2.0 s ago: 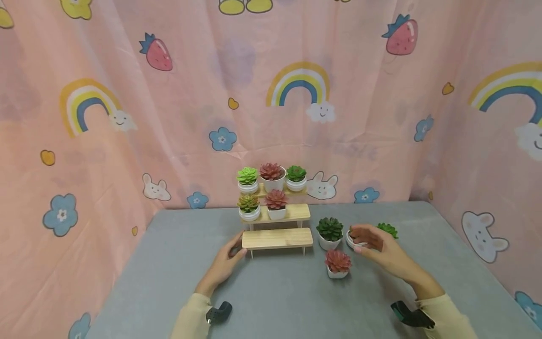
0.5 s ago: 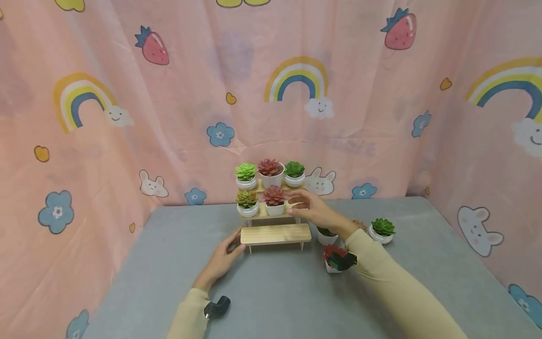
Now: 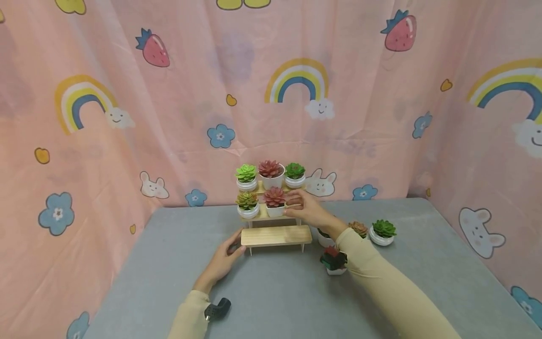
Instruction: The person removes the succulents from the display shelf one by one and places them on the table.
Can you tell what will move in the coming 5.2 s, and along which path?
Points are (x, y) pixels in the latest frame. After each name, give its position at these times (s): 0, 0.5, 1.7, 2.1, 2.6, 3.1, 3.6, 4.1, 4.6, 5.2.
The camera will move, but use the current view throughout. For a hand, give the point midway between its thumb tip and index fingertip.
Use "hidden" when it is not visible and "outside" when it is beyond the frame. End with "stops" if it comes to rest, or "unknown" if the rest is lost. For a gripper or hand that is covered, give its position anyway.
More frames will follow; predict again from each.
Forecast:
pink succulent in angular white pot: (275, 202) (275, 203) (286, 205) (298, 211) (323, 221) (346, 233) (366, 237) (369, 247) (369, 253) (369, 257)
right hand: (293, 202) (286, 200) (296, 203) (311, 208) (331, 219) (358, 230) (377, 235) (379, 245) (378, 251) (376, 255)

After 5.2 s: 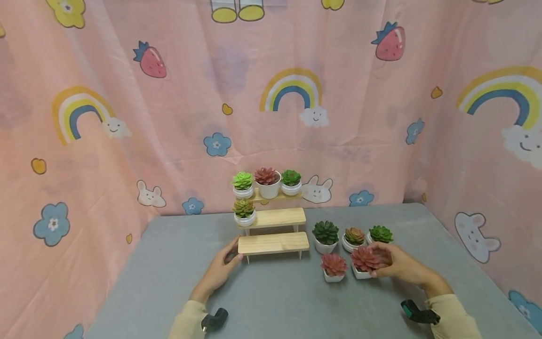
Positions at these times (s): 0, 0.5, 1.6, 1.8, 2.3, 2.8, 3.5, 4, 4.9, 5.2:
right hand: (373, 260) (373, 261) (375, 257) (377, 252) (378, 236) (329, 209) (273, 208) (262, 210) (252, 213) (255, 213)

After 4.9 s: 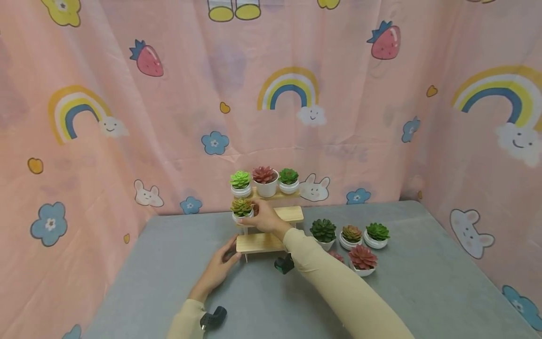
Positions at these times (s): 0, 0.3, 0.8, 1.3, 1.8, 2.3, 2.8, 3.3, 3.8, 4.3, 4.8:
yellow-green succulent in round white pot: (242, 211) (246, 211) (263, 208) (299, 212) (328, 219) (348, 222) (361, 226) (377, 232) (387, 240) (391, 248) (391, 255)
right hand: (250, 211) (253, 211) (269, 207) (306, 211) (335, 217) (354, 218) (368, 224) (381, 231) (390, 236) (395, 246) (395, 252)

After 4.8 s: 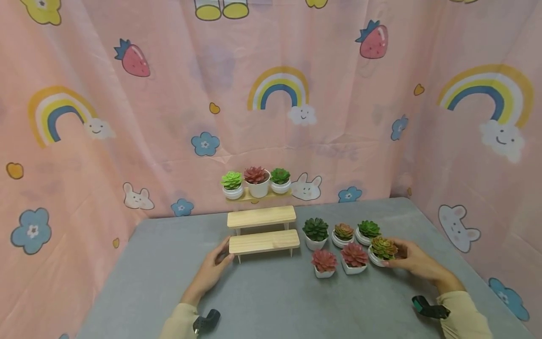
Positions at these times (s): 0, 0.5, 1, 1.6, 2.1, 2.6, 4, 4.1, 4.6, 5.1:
green succulent in round white pot: (280, 181) (280, 181) (280, 181) (280, 181) (280, 181) (280, 181) (281, 181) (281, 181) (288, 184) (296, 186)
right hand: (386, 249) (384, 250) (386, 249) (393, 231) (390, 225) (360, 209) (286, 179) (287, 180) (295, 181) (301, 184)

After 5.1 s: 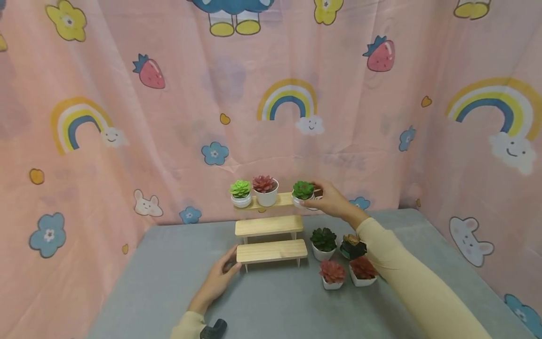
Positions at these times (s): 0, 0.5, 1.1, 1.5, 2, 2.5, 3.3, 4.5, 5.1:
green succulent in round white pot: (304, 194) (313, 206) (325, 220) (330, 232) (336, 251) (342, 269) (343, 303) stops
right hand: (309, 192) (319, 204) (329, 218) (335, 229) (342, 247) (346, 264) (346, 298) (354, 291) (340, 251)

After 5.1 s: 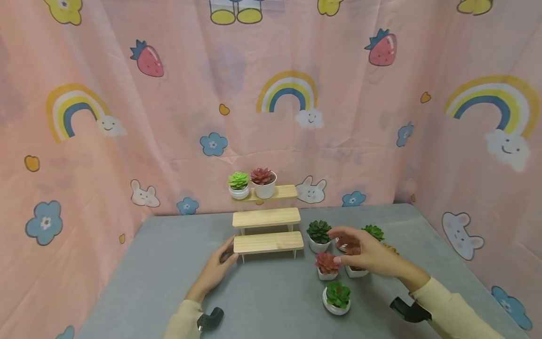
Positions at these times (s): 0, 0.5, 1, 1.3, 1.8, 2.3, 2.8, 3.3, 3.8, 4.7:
dark red succulent in tall white pot: (263, 183) (263, 183) (263, 183) (263, 183) (263, 183) (264, 182) (264, 182) (265, 183) (270, 184) (288, 198)
right hand: (337, 244) (319, 228) (307, 212) (300, 201) (286, 183) (273, 176) (270, 177) (271, 178) (276, 180) (296, 195)

